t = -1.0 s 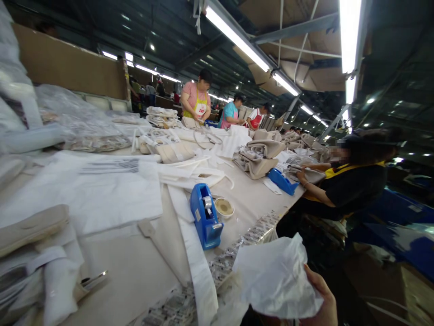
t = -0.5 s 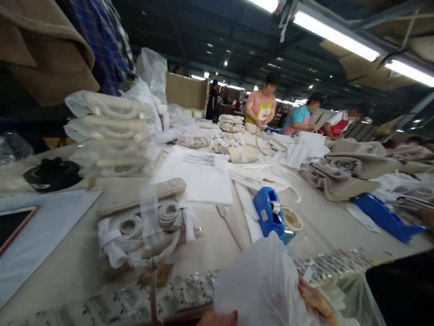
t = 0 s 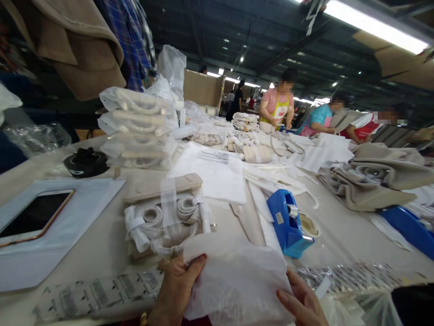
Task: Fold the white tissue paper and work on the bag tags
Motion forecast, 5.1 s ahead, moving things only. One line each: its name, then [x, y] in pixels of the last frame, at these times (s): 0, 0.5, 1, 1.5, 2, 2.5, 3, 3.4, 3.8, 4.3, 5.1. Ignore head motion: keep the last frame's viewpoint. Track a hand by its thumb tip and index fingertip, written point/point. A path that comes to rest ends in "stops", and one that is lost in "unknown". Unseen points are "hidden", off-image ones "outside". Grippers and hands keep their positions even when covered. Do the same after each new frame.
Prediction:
white tissue paper: [237, 281] [233, 287] [233, 288] [234, 290] [232, 292] [229, 303] [234, 309] [234, 296] [226, 275] [226, 279] [227, 298]
left hand: [207, 255]/[206, 260] [208, 266]/[208, 268] [201, 254]/[206, 264] unknown
right hand: [280, 288]/[272, 268] [272, 265]/[265, 265] [276, 275]/[268, 273] [284, 280]/[279, 276] [283, 289]/[279, 280] [285, 276]/[278, 280] [260, 267]/[256, 255] [277, 231]/[276, 223] [259, 278]/[243, 256] [235, 293]/[230, 276] [239, 266]/[237, 266]

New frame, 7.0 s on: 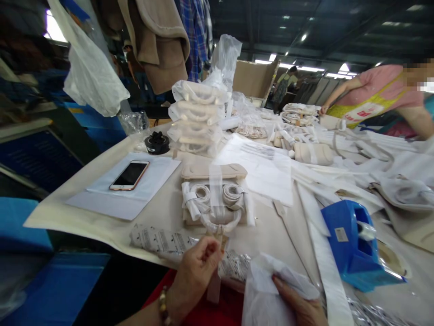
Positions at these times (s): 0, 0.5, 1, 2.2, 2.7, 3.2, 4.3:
white tissue paper: [271, 290] [247, 292] [223, 283] [223, 281] [208, 295] [205, 299] [217, 277]
beige leather bag tag: [214, 286] outside [207, 324] hidden hidden hidden hidden
left hand: [227, 257]/[226, 257] [230, 265]/[230, 274] [215, 284]/[200, 313] [205, 285]/[218, 249] [194, 303]/[196, 291] [199, 258]/[203, 268] [219, 264]/[220, 264]
right hand: [271, 278]/[269, 272] [247, 268]/[244, 271] [223, 260]/[219, 259] [218, 271]/[216, 274] [214, 257]/[216, 261] [214, 258]/[213, 255] [219, 253]/[217, 253]

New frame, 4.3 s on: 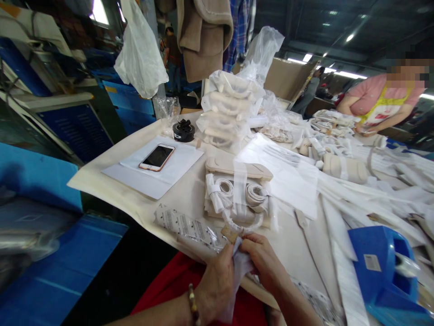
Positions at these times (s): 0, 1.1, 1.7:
white tissue paper: [237, 272] [217, 278] [235, 243]
left hand: [240, 259]/[241, 260] [215, 318]/[225, 288] [231, 258]/[241, 249]
right hand: [241, 249]/[239, 249] [237, 240]/[240, 253] [236, 239]/[242, 251]

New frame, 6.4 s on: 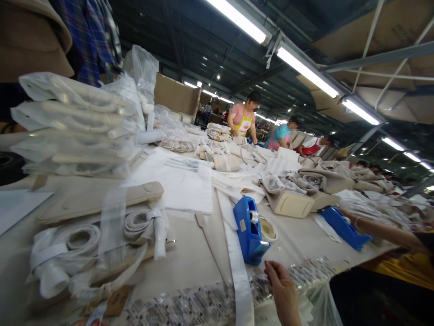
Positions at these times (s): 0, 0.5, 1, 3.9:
white tissue paper: hidden [106, 314] [99, 320] outside

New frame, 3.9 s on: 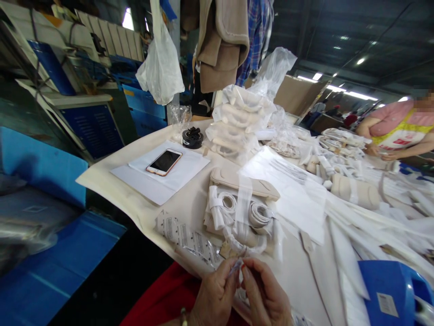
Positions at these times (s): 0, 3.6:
white tissue paper: [238, 270] [252, 266]
left hand: [239, 270]/[246, 268] [246, 248]/[238, 258]

